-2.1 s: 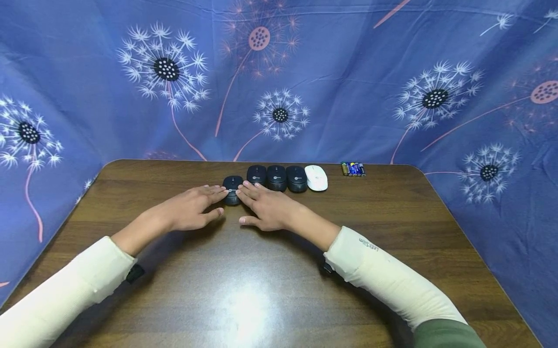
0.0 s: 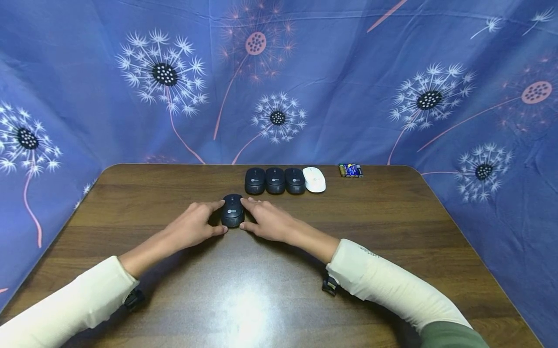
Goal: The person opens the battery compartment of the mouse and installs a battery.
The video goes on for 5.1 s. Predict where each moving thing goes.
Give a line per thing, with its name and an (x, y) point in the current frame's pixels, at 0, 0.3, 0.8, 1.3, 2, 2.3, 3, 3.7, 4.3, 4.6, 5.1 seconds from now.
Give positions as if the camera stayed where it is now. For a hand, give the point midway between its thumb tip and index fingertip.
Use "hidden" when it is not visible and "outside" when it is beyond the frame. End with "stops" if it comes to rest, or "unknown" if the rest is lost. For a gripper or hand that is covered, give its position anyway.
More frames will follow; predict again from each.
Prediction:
black battery cover: hidden hidden hidden hidden (240, 198) (241, 199) (237, 204) (238, 203) (238, 194) (242, 190) (263, 209)
left hand: (229, 215) (230, 214) (232, 212) (234, 207) (238, 205) (241, 203) (236, 210) (236, 210) (233, 211) stops
right hand: (244, 213) (244, 212) (246, 210) (247, 206) (250, 203) (250, 206) (240, 209) (241, 209) (242, 199) (247, 195) (266, 213)

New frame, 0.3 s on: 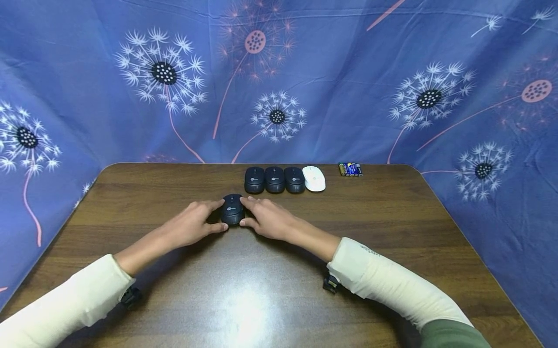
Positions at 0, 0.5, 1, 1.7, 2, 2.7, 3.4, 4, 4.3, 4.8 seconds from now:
black wireless mouse: (232, 210) (234, 209) (236, 205) (240, 211) (238, 213) (234, 217) (234, 219) (232, 220) stops
black battery cover: hidden hidden hidden (240, 197) (240, 198) (237, 203) (238, 202) (238, 193) (241, 189) (262, 208)
left hand: (229, 213) (232, 211) (234, 206) (237, 204) (241, 202) (235, 209) (235, 209) (233, 210) stops
right hand: (243, 211) (245, 209) (247, 205) (250, 202) (250, 205) (240, 208) (240, 208) (242, 198) (247, 194) (266, 212)

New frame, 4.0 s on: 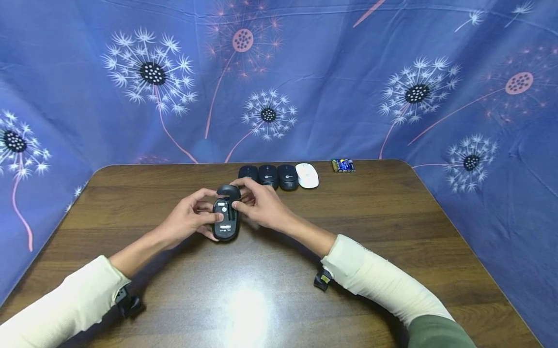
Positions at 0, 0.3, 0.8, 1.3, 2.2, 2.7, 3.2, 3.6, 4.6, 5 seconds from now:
black battery cover: (230, 191) (233, 187) (255, 206) (272, 217) (282, 225) stops
right hand: (234, 196) (239, 192) (259, 210) (276, 220) (286, 230) (291, 228) (299, 225) (311, 216) (352, 186) (361, 182)

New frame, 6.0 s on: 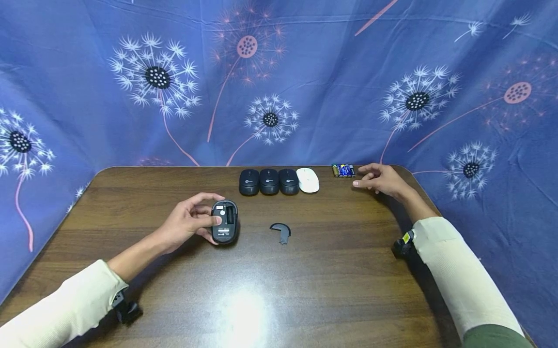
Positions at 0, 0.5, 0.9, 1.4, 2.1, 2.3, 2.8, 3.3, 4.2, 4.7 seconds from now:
AA battery: (353, 170) (353, 170) (353, 170) (352, 170) (359, 173) (360, 172) (362, 169) (360, 173) (329, 184) (311, 190)
right hand: (363, 177) (361, 174) (360, 172) (358, 170) (366, 171) (367, 170) (369, 169) (365, 172) (333, 185) (316, 191)

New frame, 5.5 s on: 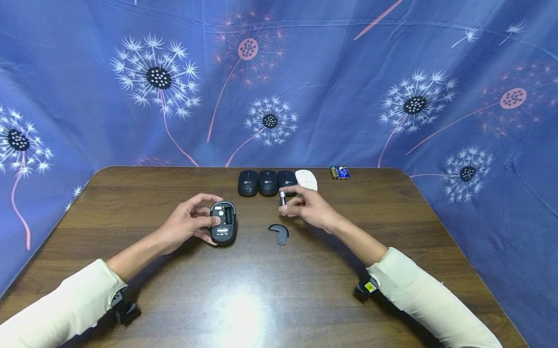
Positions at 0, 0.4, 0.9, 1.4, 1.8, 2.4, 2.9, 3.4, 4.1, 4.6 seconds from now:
AA battery: (282, 198) (269, 202) (254, 203) (238, 205) (232, 211) (232, 214) (231, 214) (230, 216) (225, 213) (225, 214)
right hand: (286, 199) (272, 203) (255, 204) (240, 208) (233, 211) stops

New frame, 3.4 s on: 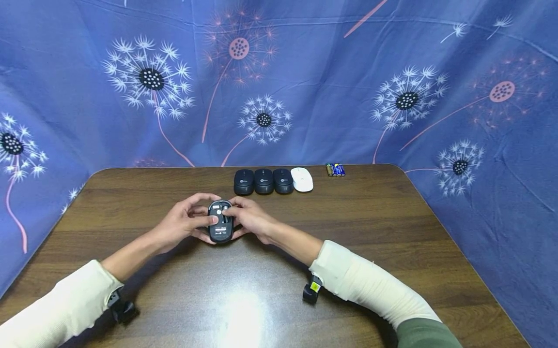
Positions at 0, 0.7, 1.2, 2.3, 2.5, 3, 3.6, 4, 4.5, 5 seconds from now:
left hand: (221, 211) (212, 210) (213, 213) (214, 208) (213, 207) (215, 202) (221, 194) (225, 190) (230, 189) (235, 186)
right hand: (225, 212) (227, 210) (228, 210) (239, 208) (240, 207) (244, 203) (249, 197) stops

